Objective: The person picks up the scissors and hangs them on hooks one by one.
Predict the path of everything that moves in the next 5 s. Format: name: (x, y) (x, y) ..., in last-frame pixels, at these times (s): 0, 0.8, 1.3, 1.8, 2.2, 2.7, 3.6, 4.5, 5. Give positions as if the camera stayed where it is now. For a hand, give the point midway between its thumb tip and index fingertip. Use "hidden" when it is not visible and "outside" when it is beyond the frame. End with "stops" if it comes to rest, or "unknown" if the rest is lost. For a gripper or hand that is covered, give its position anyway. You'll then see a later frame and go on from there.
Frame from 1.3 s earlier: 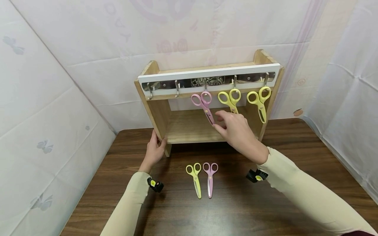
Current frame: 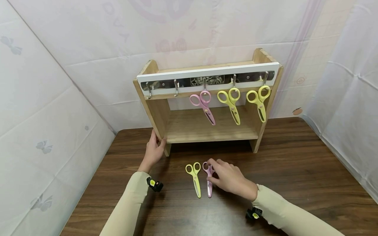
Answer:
pink scissors: (209, 178) (209, 178) (209, 178) (211, 177) (215, 178) (216, 175) (216, 173) (215, 166) (206, 147)
right hand: (202, 173) (201, 182) (201, 183) (210, 182) (218, 180) (219, 178) (220, 176) (219, 168) (210, 148)

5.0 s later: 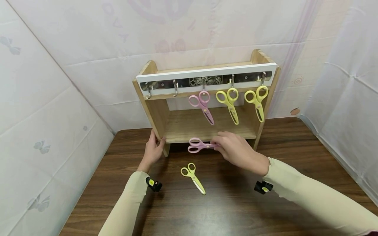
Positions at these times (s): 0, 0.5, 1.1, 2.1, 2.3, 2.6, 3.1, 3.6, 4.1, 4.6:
pink scissors: (205, 146) (192, 130) (182, 115) (182, 112) (182, 112) (181, 112) (181, 111) stops
right hand: (209, 148) (196, 134) (184, 123) (182, 122) (182, 123) (182, 123) (182, 122) (181, 122) (181, 122) (184, 123)

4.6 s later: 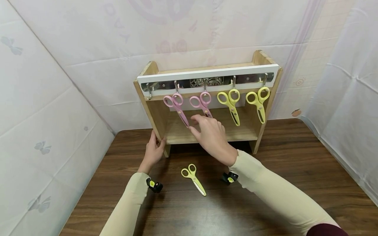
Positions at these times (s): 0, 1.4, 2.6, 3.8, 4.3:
right hand: (185, 124) (186, 178) (188, 182) (194, 183) (197, 180)

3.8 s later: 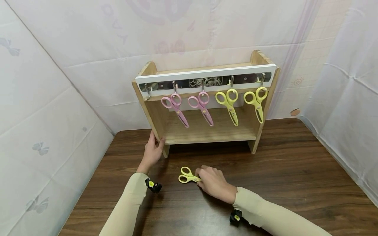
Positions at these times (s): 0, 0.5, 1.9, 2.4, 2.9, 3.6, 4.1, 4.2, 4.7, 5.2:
yellow scissors: (194, 178) (196, 177) (173, 141) (156, 120) (154, 115) (154, 114) stops
right hand: (193, 183) (196, 180) (176, 143) (158, 126) (155, 121) (156, 123) stops

